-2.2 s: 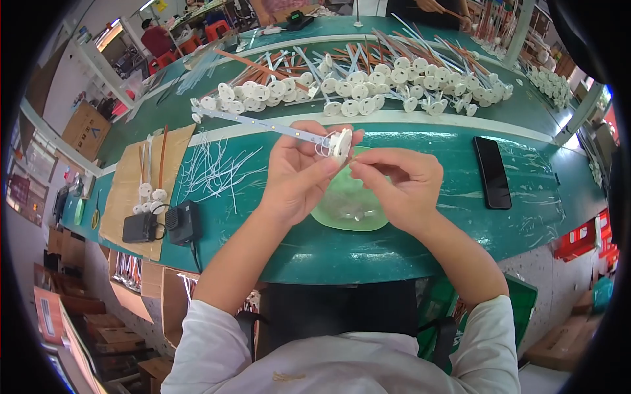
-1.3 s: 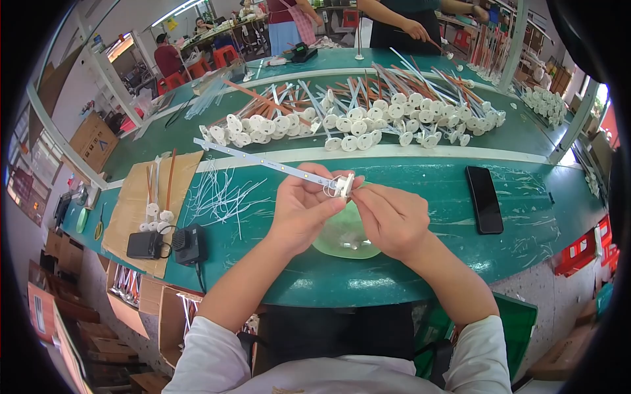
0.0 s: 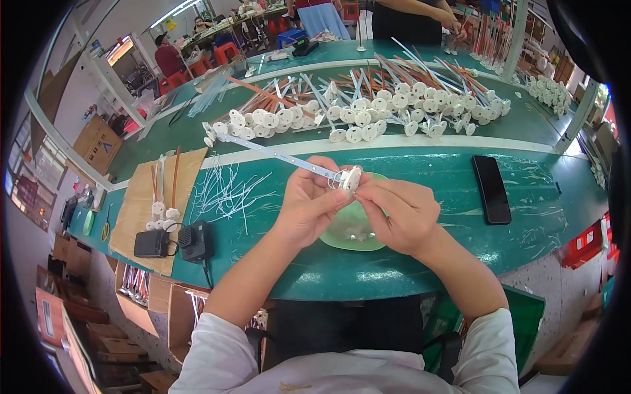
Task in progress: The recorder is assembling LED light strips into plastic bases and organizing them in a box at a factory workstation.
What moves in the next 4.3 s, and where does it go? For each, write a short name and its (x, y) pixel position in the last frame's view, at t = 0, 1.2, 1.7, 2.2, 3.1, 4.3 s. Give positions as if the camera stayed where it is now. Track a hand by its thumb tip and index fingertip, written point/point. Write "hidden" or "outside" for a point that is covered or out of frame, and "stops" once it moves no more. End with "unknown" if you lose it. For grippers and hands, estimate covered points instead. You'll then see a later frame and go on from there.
LED strip with round white base: (294, 161) (178, 102) hidden hidden hidden (152, 201)
left hand: (344, 192)/(340, 164) (201, 146)/(189, 126) (150, 202)/(148, 207) (153, 207)/(163, 199) (151, 154)/(149, 145) (341, 163)/(342, 166)
right hand: (367, 193)/(367, 189) (364, 190)/(360, 185) (356, 199)/(355, 199) (352, 206)/(352, 207) (354, 210)/(355, 211) (360, 164)/(358, 160)

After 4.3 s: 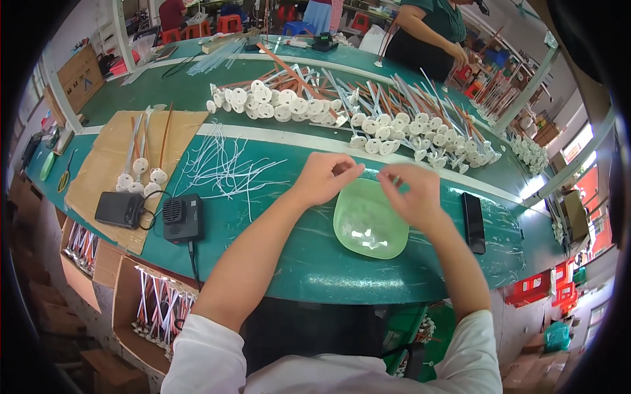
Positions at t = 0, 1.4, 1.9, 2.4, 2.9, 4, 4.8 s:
LED strip with round white base: hidden (395, 127) (394, 132) (384, 135) (364, 138) (340, 136) (352, 149)
left hand: (360, 170)/(356, 172) (389, 191)/(402, 180) (386, 204)/(398, 187) (385, 199)/(399, 188) (380, 173)/(384, 163) (369, 166)/(370, 155) (363, 176)/(371, 165)
right hand: (384, 176)/(385, 173) (397, 200)/(402, 189) (402, 204)/(404, 198) (402, 203)/(403, 200) (402, 189)/(407, 178) (378, 217)/(376, 209) (354, 235)/(355, 226)

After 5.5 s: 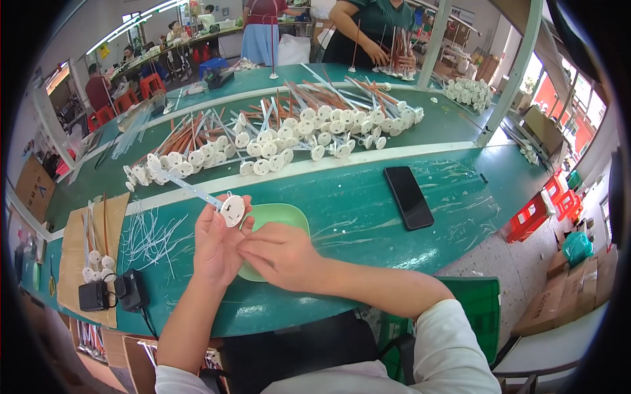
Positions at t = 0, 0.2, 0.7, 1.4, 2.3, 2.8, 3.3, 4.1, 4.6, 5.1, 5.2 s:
LED strip with round white base: (197, 192) (189, 191) (193, 213) (191, 216) (172, 190) (125, 150) (84, 238) (112, 229) stops
left hand: (215, 215)/(231, 195) (219, 216)/(229, 192) (249, 225)/(244, 194) (256, 233)/(244, 204) (255, 218)/(244, 184) (167, 200)/(154, 176) (87, 254)/(83, 255) (222, 188)/(216, 201) (231, 192)/(226, 206) stops
right hand: (250, 255)/(245, 247) (255, 250)/(250, 242) (275, 220)/(270, 214) (276, 237)/(265, 223) (272, 215)/(267, 203) (288, 201)/(284, 203) (274, 217)/(273, 216) (309, 212)/(307, 216) (305, 230)/(308, 229) (281, 197)/(276, 197) (270, 173)/(267, 171)

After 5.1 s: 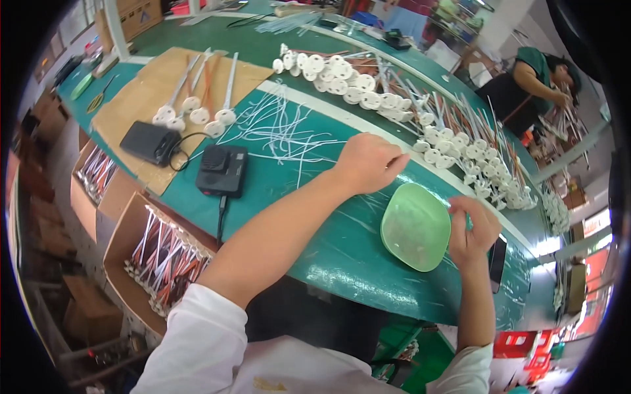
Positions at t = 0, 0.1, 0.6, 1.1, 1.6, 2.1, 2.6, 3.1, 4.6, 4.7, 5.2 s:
LED strip with round white base: hidden hidden hidden (468, 144) (464, 157) (453, 150) (453, 159) (418, 133) (402, 176) (402, 176) (409, 175)
left hand: (406, 159)/(390, 164) (409, 160)/(393, 165) (405, 161)/(391, 164) (439, 202)/(442, 182) (439, 216)/(453, 193) (443, 223)/(456, 203) (443, 216)/(451, 200) (433, 188)/(429, 166) (443, 218)/(451, 179) (442, 221)/(452, 182) (446, 220)/(456, 183)
right hand: (462, 205)/(458, 201) (466, 179)/(463, 175) (430, 150)/(419, 137) (444, 201)/(454, 189) (450, 222)/(463, 216) (449, 226)/(464, 220) (451, 219)/(460, 214) (426, 227)/(425, 218) (450, 219)/(457, 216) stops

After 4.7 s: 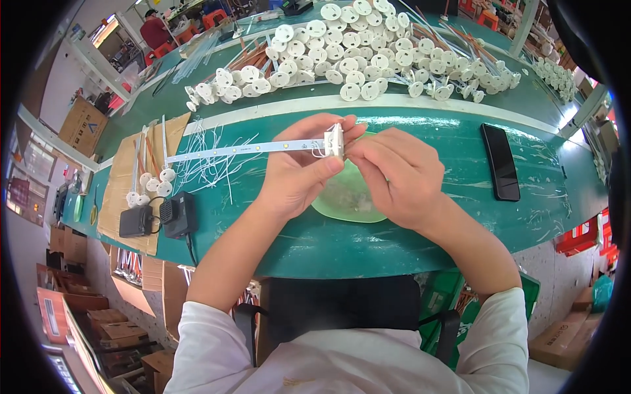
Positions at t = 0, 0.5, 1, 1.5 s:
LED strip with round white base: (260, 148) (260, 144) (261, 139) (260, 133)

